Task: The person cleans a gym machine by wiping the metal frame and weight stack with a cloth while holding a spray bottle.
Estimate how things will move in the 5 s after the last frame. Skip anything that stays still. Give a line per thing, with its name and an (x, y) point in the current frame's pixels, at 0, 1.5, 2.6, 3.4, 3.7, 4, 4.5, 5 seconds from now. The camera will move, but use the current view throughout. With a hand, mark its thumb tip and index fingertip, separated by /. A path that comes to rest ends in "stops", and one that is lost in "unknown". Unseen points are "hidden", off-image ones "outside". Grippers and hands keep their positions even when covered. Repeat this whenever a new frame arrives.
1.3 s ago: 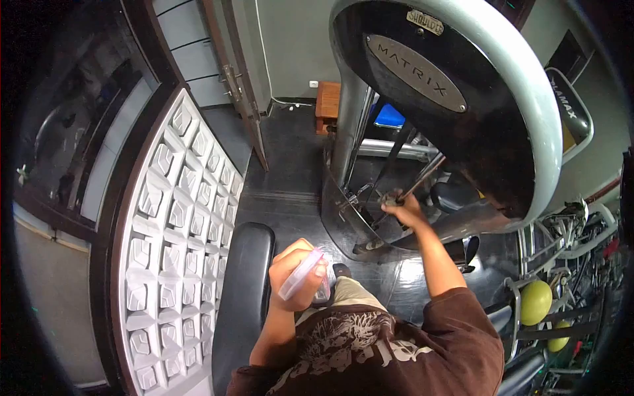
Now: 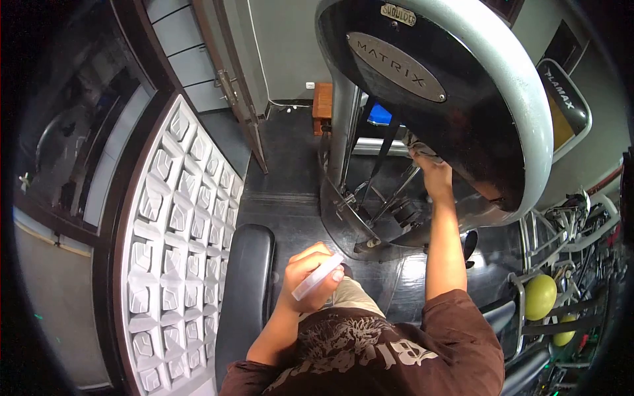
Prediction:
clear spray bottle with pink nozzle: (318, 277) (294, 247) (293, 309) (291, 337) (311, 322) (354, 304) (392, 287) (411, 278)
olive cleaning cloth: (422, 150) (369, 219) (420, 147) (393, 212) (407, 256) (412, 278) (422, 285) (414, 281)
left hand: (341, 271)/(338, 269) (305, 234)/(302, 233) (310, 301)/(309, 294) (310, 330)/(308, 324) (327, 314)/(325, 311) (365, 303)/(362, 304) (405, 284)/(397, 288) (421, 276)/(413, 278)
right hand: (413, 156)/(412, 149) (365, 228)/(370, 216) (413, 155)/(424, 144) (386, 216)/(397, 209) (420, 249)/(405, 244) (429, 268)/(413, 263) (430, 278)/(423, 272) (421, 273)/(415, 271)

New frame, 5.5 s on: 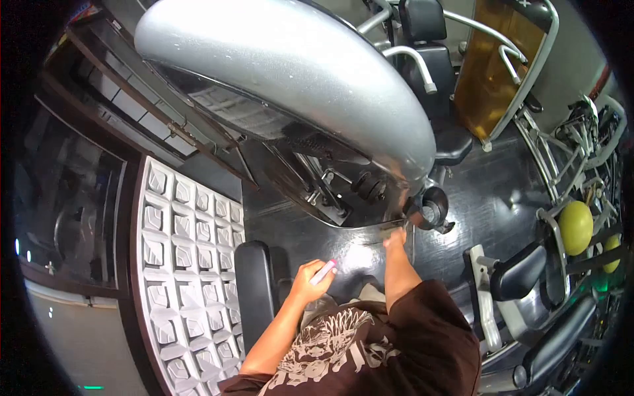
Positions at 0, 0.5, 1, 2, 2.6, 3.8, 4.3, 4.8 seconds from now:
clear spray bottle with pink nozzle: (322, 274) (319, 264) (312, 270) (324, 263) (322, 261) (321, 256) (322, 252) (315, 251)
olive cleaning cloth: (390, 232) (384, 240) (394, 229) (399, 233) (398, 239) (399, 238) (385, 251) (370, 234)
left hand: (334, 269)/(326, 273) (331, 261)/(326, 268) (325, 265)/(322, 270) (336, 256)/(335, 260) (333, 253)/(332, 258) (333, 248)/(332, 251) (332, 244)/(331, 248) (325, 243)/(324, 248)
right hand: (399, 227)/(400, 226) (391, 240)/(391, 231) (402, 228)/(405, 221) (407, 226)/(409, 219) (405, 229)/(401, 226) (407, 232)/(403, 228) (392, 242)/(388, 240) (387, 228)/(383, 221)

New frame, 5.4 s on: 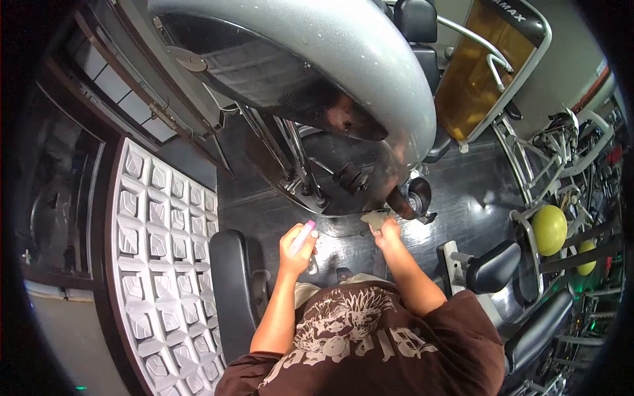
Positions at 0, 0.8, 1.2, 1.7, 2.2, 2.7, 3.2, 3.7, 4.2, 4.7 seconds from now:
clear spray bottle with pink nozzle: (305, 242) (309, 239) (313, 241) (309, 241) (292, 239) (268, 231) (278, 228) (286, 232) (300, 238) (309, 245)
olive cleaning cloth: (374, 219) (370, 222) (380, 228) (369, 230) (336, 241) (369, 220) (376, 218) (367, 233) (355, 234) (371, 226)
left hand: (315, 232)/(315, 236) (321, 230)/(320, 236) (324, 232)/(324, 238) (320, 234)/(319, 239) (305, 233)/(304, 236) (280, 228)/(281, 231) (292, 227)/(291, 230) (302, 229)/(298, 233) (314, 232)/(313, 236) (322, 241)/(321, 245)
right hand: (382, 213)/(382, 208) (380, 215)/(374, 212) (389, 218)/(387, 214) (375, 227)/(387, 218) (343, 229)/(345, 223) (371, 214)/(378, 211) (387, 211)/(386, 209) (382, 225)/(381, 222) (367, 223)/(365, 220) (372, 219)/(381, 215)

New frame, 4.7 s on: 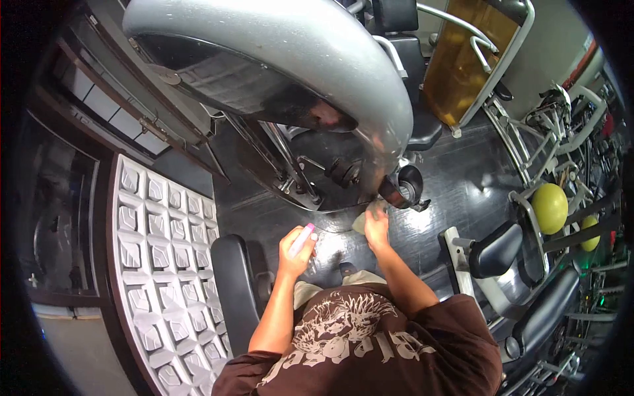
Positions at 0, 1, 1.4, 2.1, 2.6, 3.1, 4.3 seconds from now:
clear spray bottle with pink nozzle: (302, 242) (305, 247) (316, 243) (315, 238) (290, 238) (267, 226) (233, 240)
olive cleaning cloth: (366, 218) (372, 218) (345, 233) (366, 216) (358, 211) (376, 214) (323, 230)
left hand: (315, 236)/(314, 241) (318, 240)/(317, 244) (328, 234)/(327, 238) (327, 231)/(325, 235) (301, 231)/(302, 235) (280, 222)/(280, 223) (245, 237)/(244, 239)
right hand: (366, 211)/(375, 207) (380, 205)/(378, 205) (346, 223)/(349, 218) (361, 217)/(370, 208) (367, 204)/(379, 204) (375, 210)/(385, 208) (334, 231)/(343, 222)

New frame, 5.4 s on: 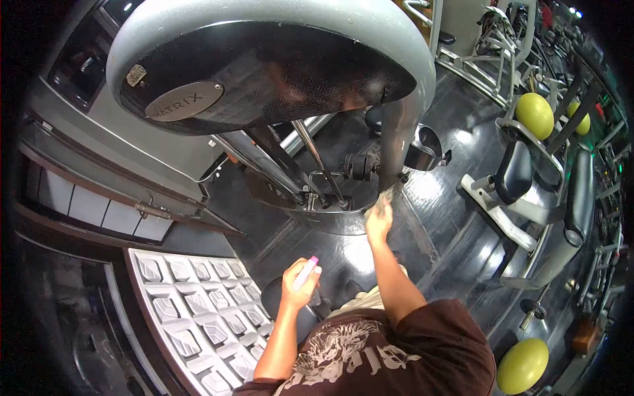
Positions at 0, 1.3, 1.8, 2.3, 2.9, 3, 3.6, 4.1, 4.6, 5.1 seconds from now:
clear spray bottle with pink nozzle: (307, 276) (293, 287) (296, 279) (280, 286) (258, 293) (254, 296) (243, 318) (261, 303) (332, 285) (358, 268)
olive cleaning cloth: (382, 203) (382, 193) (386, 187) (363, 202) (313, 210) (301, 210) (258, 214) (272, 209) (347, 217) (394, 200)
left hand: (319, 268)/(317, 272) (304, 278)/(304, 281) (306, 273)/(307, 275) (285, 277)/(288, 278) (260, 285)/(264, 286) (257, 287)/(261, 288) (241, 306)/(244, 309) (262, 292)/(265, 296) (332, 271)/(334, 272) (358, 255)/(360, 257)
right hand: (376, 208)/(384, 198) (371, 206)/(371, 198) (390, 191)/(391, 175) (358, 213)/(361, 204) (303, 223)/(310, 213) (293, 222)/(299, 213) (245, 209)/(251, 200) (278, 218)/(277, 206) (360, 223)/(349, 213) (389, 195)/(389, 189)

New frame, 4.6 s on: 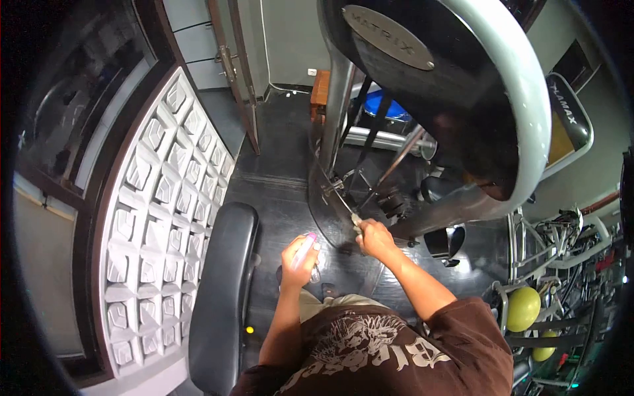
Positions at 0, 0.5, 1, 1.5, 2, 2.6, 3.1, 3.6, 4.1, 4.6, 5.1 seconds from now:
clear spray bottle with pink nozzle: (305, 254) (334, 263) (310, 278) (300, 276) (276, 275) (273, 275) (284, 276) (295, 280) (293, 285) (296, 287) (301, 287)
olive cleaning cloth: (357, 224) (394, 249) (350, 217) (406, 239) (359, 222) (399, 237) (400, 234) (382, 229) (358, 223) (398, 236) (378, 232)
left hand: (317, 246)/(317, 248) (344, 255)/(343, 258) (320, 270)/(320, 272) (309, 267)/(310, 270) (284, 265)/(285, 270) (279, 266)/(282, 268) (293, 268)/(294, 270) (304, 272)/(304, 278) (302, 276)/(302, 280) (305, 279)/(305, 282) (310, 281)/(310, 283)
right hand: (360, 238)/(360, 223) (395, 242)/(399, 239) (343, 200)/(349, 206) (394, 232)/(398, 228) (350, 204)/(344, 206) (384, 231)/(389, 227) (391, 232)/(388, 230) (377, 228)/(377, 227) (352, 209)/(353, 214) (390, 230)/(394, 229) (377, 228)/(379, 228)

